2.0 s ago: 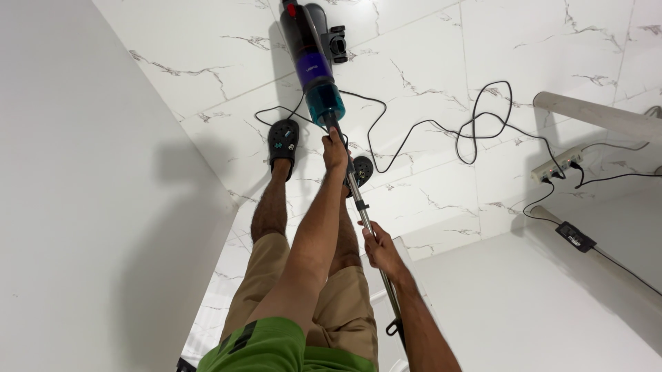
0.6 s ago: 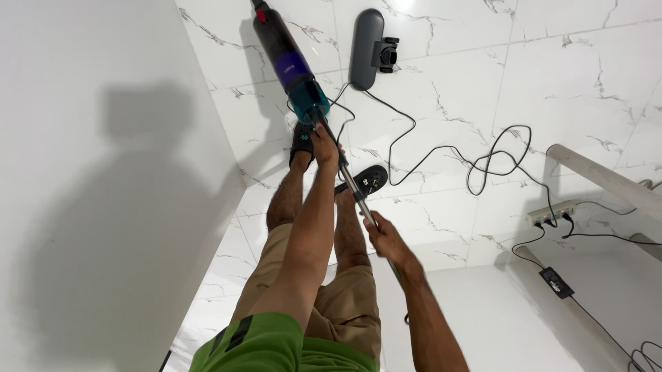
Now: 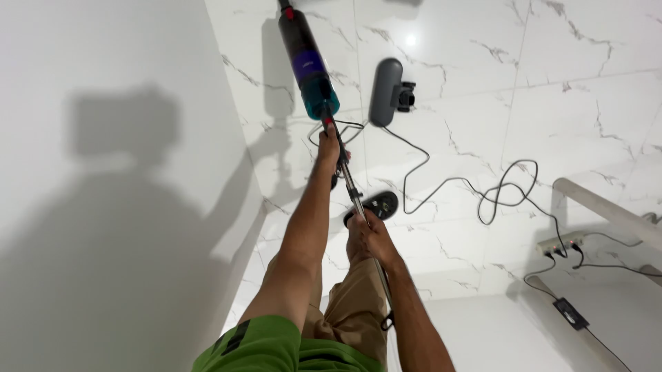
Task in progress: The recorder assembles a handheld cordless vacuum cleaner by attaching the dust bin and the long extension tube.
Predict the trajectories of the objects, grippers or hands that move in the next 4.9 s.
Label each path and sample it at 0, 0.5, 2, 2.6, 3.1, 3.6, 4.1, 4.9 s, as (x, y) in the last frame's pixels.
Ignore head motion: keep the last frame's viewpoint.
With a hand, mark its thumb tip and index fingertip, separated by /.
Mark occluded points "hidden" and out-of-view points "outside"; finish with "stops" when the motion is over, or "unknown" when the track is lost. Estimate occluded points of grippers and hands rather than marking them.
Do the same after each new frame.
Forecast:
purple and teal stick vacuum cleaner: (325, 110) (344, 57) outside outside outside outside outside outside
left hand: (331, 122)/(334, 131) (349, 75)/(348, 87) outside outside outside outside outside outside
right hand: (359, 216)/(352, 211) (373, 170)/(373, 164) outside outside outside outside outside outside

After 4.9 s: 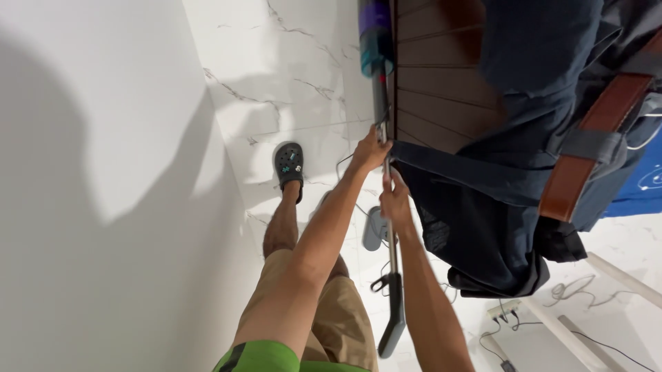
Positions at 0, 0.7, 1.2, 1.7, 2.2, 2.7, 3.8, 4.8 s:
purple and teal stick vacuum cleaner: (381, 81) (319, 111) (241, 56) (261, 69) (235, 19) outside outside outside
left hand: (391, 143)/(373, 124) (333, 134)/(334, 138) (265, 87)/(261, 85) (284, 103)/(274, 99) (258, 59)/(248, 56) (265, 41)/(256, 35) outside/(204, 5) outside/(225, 12)
right hand: (384, 177)/(385, 174) (363, 207)/(360, 198) (292, 147)/(295, 138) (304, 168)/(307, 166) (275, 123)/(279, 126) (269, 73)/(273, 77) (205, 7)/(209, 21) outside

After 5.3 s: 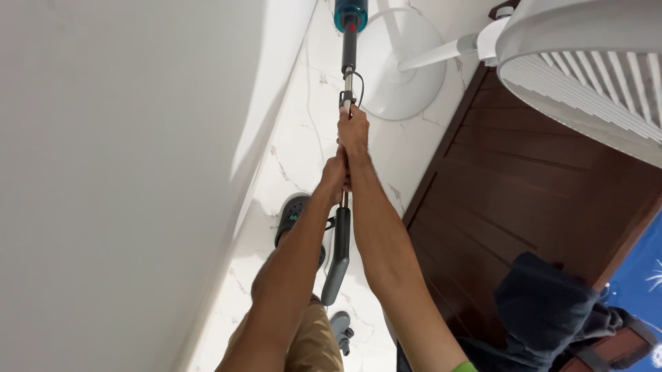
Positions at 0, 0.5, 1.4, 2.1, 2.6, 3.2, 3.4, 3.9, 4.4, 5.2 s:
purple and teal stick vacuum cleaner: (350, 41) (353, 92) (402, 74) (357, 73) (350, 122) (372, 207) (394, 233) (427, 250) (462, 188) (484, 149)
left hand: (339, 144)/(350, 168) (362, 204)/(382, 216) (363, 155)/(360, 184) (347, 175)/(351, 200) (348, 221)/(361, 228) (381, 253)/(377, 259) (394, 280)/(391, 284) (413, 295)/(407, 302) (435, 214)/(424, 220) (459, 173)/(455, 165)
right hand: (343, 108)/(341, 113) (359, 167)/(358, 166) (375, 130)/(371, 133) (349, 142)/(350, 143) (353, 197)/(358, 195) (376, 296)/(379, 284) (388, 324)/(392, 311) (402, 327)/(409, 317) (434, 285)/(438, 275) (452, 216)/(455, 206)

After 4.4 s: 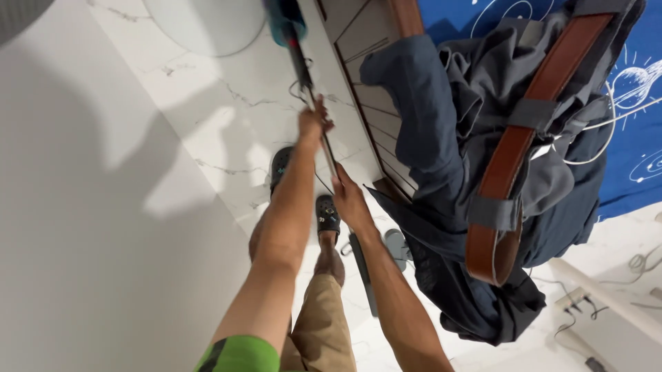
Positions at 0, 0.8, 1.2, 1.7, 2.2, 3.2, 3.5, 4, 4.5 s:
purple and teal stick vacuum cleaner: (295, 52) outside outside outside outside (284, 7) (286, 41) (267, 58) (263, 61)
left hand: (322, 96)/(325, 111) (284, 38)/(281, 33) (292, 37)/(293, 34) (267, 37)/(270, 34) (263, 35)/(267, 36) (306, 65)/(306, 61) (330, 116)/(321, 109) (319, 125)/(315, 121) (302, 110)/(310, 119)
right hand: (334, 176)/(338, 161) (291, 95)/(297, 79) (303, 97)/(307, 76) (292, 86)/(291, 70) (282, 88)/(283, 66) (320, 114)/(322, 100) (345, 168)/(345, 153) (341, 178)/(342, 160) (333, 177)/(335, 172)

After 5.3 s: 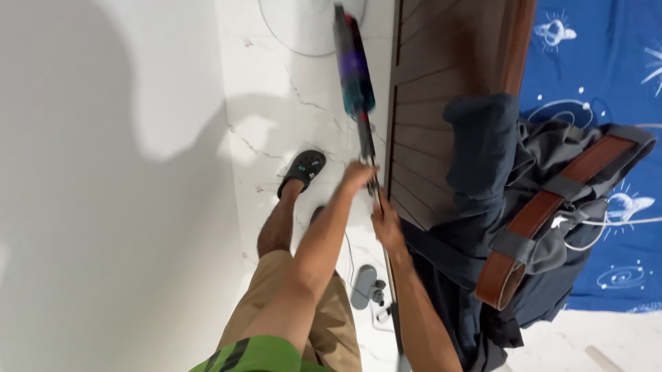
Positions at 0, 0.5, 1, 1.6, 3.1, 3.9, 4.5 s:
purple and teal stick vacuum cleaner: (362, 116) (333, 122) (283, 58) outside (335, 127) (350, 158) (330, 156)
left hand: (379, 166)/(372, 176) (357, 169)/(356, 178) (300, 115)/(301, 126) (268, 56)/(274, 67) (360, 186)/(356, 201) (373, 213)/(365, 222) (361, 207)/(354, 219)
right hand: (375, 204)/(382, 187) (359, 210)/(367, 192) (294, 149)/(306, 134) (269, 52)/(282, 40) (355, 215)/(364, 198) (373, 245)/(379, 227) (362, 239)/(367, 219)

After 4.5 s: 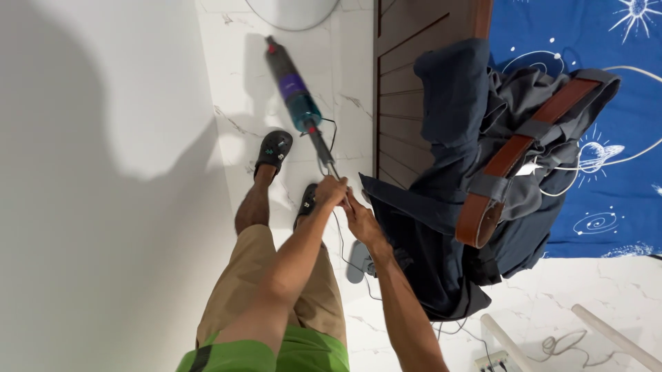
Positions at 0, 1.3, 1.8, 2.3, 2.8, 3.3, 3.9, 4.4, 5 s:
purple and teal stick vacuum cleaner: (311, 128) (338, 47) (343, 72) (326, 89) (276, 49) (270, 44) (281, 52) (322, 81) (326, 7)
left hand: (345, 178)/(340, 190) (346, 112)/(336, 124) (350, 134)/(338, 143) (344, 151)/(338, 167) (298, 113)/(291, 124) (286, 113)/(279, 124) (301, 123)/(291, 138) (336, 153)/(330, 155) (343, 65)/(336, 80)
right hand: (346, 205)/(350, 187) (340, 132)/(348, 121) (341, 155)/(350, 146) (340, 173)/(350, 158) (288, 136)/(299, 121) (270, 128)/(285, 116) (287, 144)/(300, 130) (330, 166)/(340, 154) (338, 86)/(345, 75)

